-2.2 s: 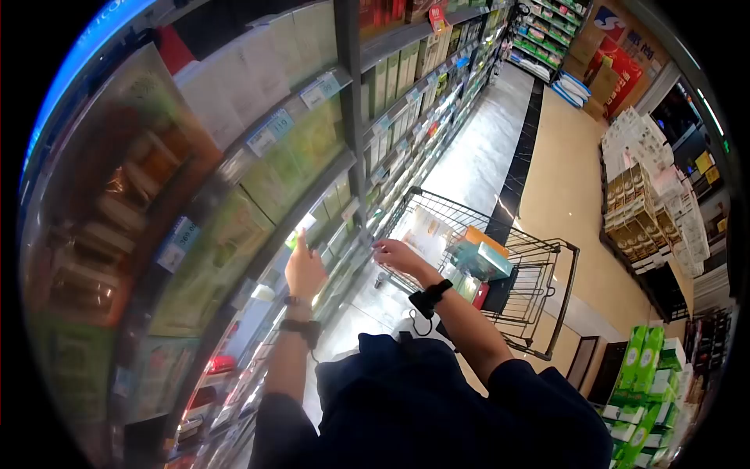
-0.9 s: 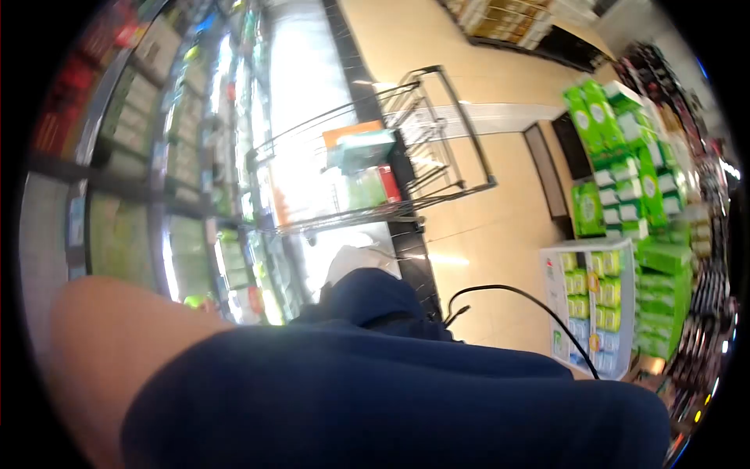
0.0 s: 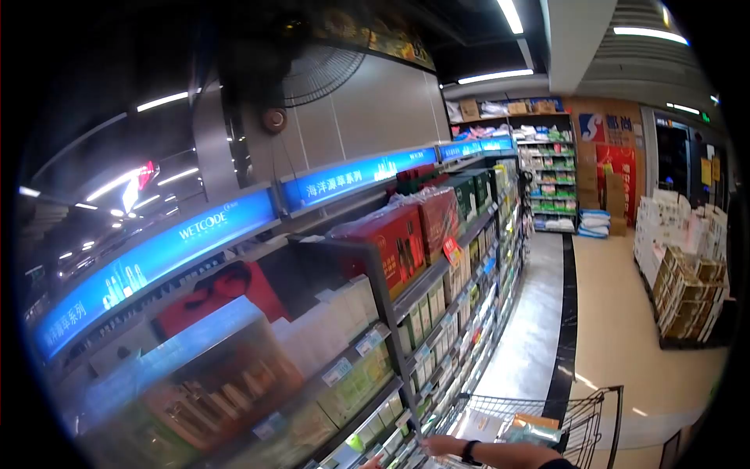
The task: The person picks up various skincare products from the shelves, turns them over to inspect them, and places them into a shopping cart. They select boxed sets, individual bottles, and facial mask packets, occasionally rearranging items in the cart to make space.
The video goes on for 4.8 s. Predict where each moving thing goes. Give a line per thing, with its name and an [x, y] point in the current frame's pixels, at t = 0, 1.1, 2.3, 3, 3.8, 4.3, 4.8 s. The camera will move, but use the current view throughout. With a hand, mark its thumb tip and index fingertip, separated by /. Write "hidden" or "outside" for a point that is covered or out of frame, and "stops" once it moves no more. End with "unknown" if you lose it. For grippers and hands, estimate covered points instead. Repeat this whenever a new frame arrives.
wire shopping cart: [533, 434] [537, 426] [562, 367] [557, 357] stops
green skincare box with red top: [416, 327] [416, 327] [416, 327] [416, 327] [438, 329] [480, 339] [533, 341]
left hand: [388, 466]/[386, 456] [412, 459]/[412, 450] [474, 414]/[470, 406] [434, 318]/[419, 305] [445, 334]/[440, 315] [468, 345]/[467, 348] [531, 355]/[524, 355]
right hand: [425, 447]/[423, 445] [515, 462]/[520, 464] [550, 402]/[550, 395] [516, 375]/[512, 373] [444, 335]/[429, 317] [485, 330]/[481, 332] [531, 333]/[531, 338]

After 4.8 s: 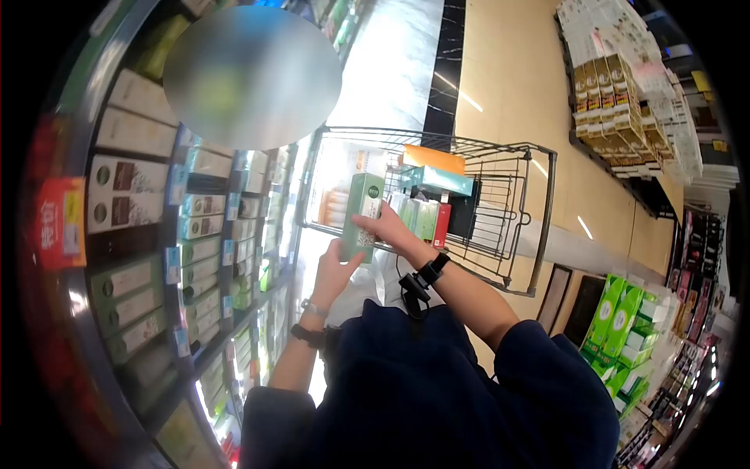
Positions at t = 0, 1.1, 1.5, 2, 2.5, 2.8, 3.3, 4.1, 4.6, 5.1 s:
green skincare box with red top: [362, 218] [431, 224] hidden hidden hidden hidden [452, 224] stops
green skincare box with red top: [137, 337] [137, 337] [137, 337] [137, 337] [161, 335] [204, 356] [292, 253] [434, 228] [437, 221] hidden
left hand: [361, 251]/[349, 238] [317, 275]/[317, 264] [179, 342]/[161, 331] [138, 354]/[111, 361] [161, 353]/[132, 360] [197, 384]/[162, 390] [281, 258]/[268, 233] [352, 264]/[338, 239] [325, 304]/[310, 281] [169, 329]/[141, 318]
right hand: [354, 215]/[359, 203] [426, 210]/[424, 217] [354, 190]/[345, 192] [244, 231]/[245, 236] [186, 321]/[157, 295] [189, 366]/[148, 348] [286, 293]/[286, 258] [423, 225]/[441, 216] [425, 222]/[428, 226] [316, 184]/[321, 184]

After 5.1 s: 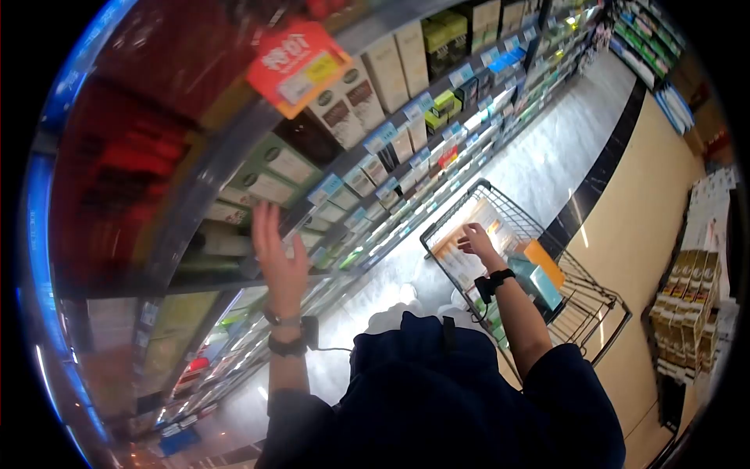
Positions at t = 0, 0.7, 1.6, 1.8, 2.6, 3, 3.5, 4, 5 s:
green skincare box with peach top: [265, 186] [278, 211] [430, 239] [461, 257] [506, 302] [506, 309] [508, 306] [509, 294] hidden
left hand: [298, 233]/[282, 203] [286, 215]/[247, 193] [422, 230]/[431, 229] [456, 244]/[463, 252] [464, 298]/[467, 279] [417, 302]/[416, 292] [403, 294]/[405, 285] [372, 282]/[375, 270] [153, 302]/[133, 287]
right hand: [463, 222]/[463, 224] [339, 231]/[335, 190] [433, 250]/[433, 251] [468, 262]/[462, 268] [507, 298]/[513, 303] [504, 303]/[508, 311] [501, 307]/[501, 314] [488, 280]/[488, 286] [255, 175]/[245, 146]

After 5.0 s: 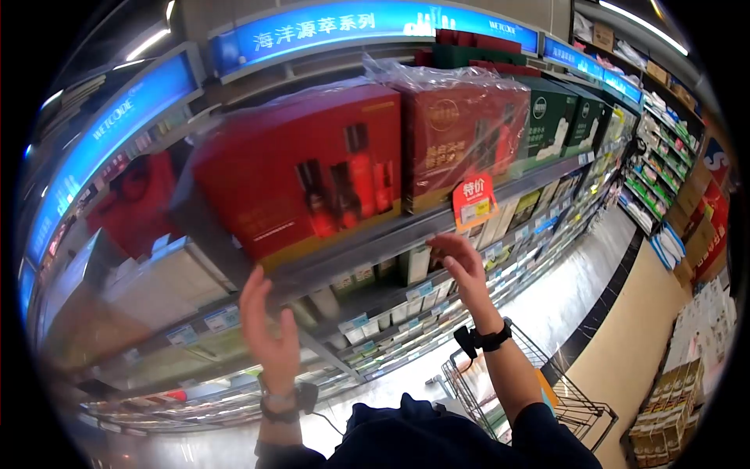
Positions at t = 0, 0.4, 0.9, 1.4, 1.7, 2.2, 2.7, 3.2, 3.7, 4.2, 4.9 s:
left hand: [286, 308]/[275, 282] [310, 284]/[255, 247] [319, 298]/[291, 260] [332, 287]/[319, 253] [353, 273]/[345, 238] [362, 270]/[365, 235] [377, 256]/[383, 225] [375, 244]/[382, 226] [373, 239]/[379, 229] [405, 254]/[409, 241] [471, 250]/[466, 230]
right hand: [444, 255]/[439, 234] [387, 210]/[409, 166] [373, 190]/[380, 166] [392, 210]/[401, 175] [384, 209]/[400, 167] [477, 192]/[470, 188] [492, 205]/[506, 178] [503, 208]/[503, 183] [520, 231]/[528, 204] [513, 236]/[509, 217] [499, 284]/[491, 277]

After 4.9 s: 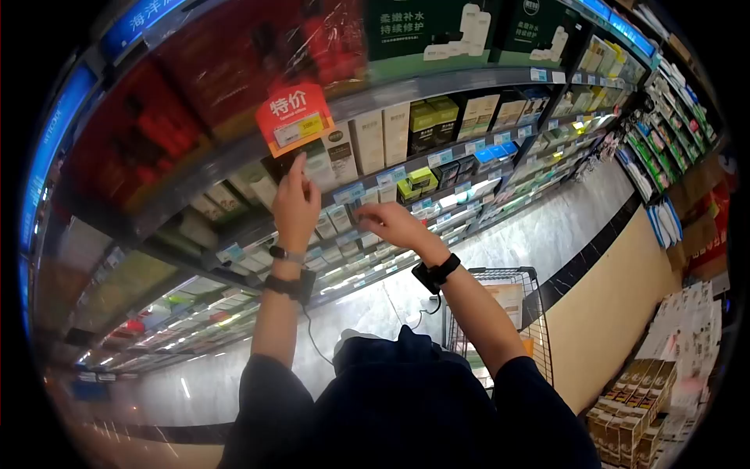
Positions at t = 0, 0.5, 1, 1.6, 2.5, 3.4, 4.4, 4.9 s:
wire shopping cart: [498, 334] [498, 334] [524, 344] [516, 342] [514, 349] [504, 349] [498, 352] [500, 356]
white and brown skincare box with dark green top: [318, 165] [333, 209] [320, 260] [331, 248] [357, 286] [412, 241] [416, 252] [436, 267]
left hand: [313, 178]/[303, 155] [333, 210]/[329, 182] [332, 260]/[309, 224] [350, 239]/[325, 207] [376, 287]/[357, 252] [432, 246]/[424, 210] [432, 259]/[434, 228] [452, 279]/[458, 242]
right hand: [365, 221]/[358, 210] [368, 220]/[366, 195] [471, 300]/[481, 301] [472, 303]/[473, 297] [458, 307]/[457, 303] [449, 319]/[448, 304] [450, 314]/[449, 302] [464, 319]/[463, 300]

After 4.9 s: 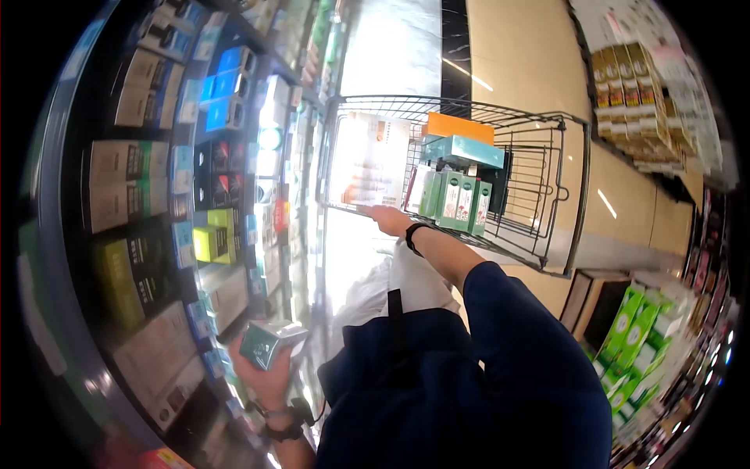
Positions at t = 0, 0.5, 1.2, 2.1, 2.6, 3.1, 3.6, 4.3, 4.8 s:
wire shopping cart: [457, 176] [428, 167] [440, 166] stops
white and brown skincare box with dark green top: [274, 344] [290, 372] [335, 225] [474, 193] [356, 181] [330, 202] [450, 200] [486, 207] [456, 267]
left hand: [287, 346]/[247, 326] [302, 371]/[263, 366] [320, 212]/[312, 214] [348, 273]/[327, 259] [333, 332]/[299, 324] [341, 373]/[313, 372] [341, 304]/[313, 291] [339, 300]/[318, 283] [257, 380]/[244, 368]
right hand: [381, 216]/[358, 206] [365, 217]/[344, 204] [358, 253]/[343, 218] [472, 198]/[469, 189] [367, 192]/[367, 176] [351, 208]/[348, 191] [453, 210]/[454, 192] [473, 213]/[485, 219] [320, 246]/[320, 244]

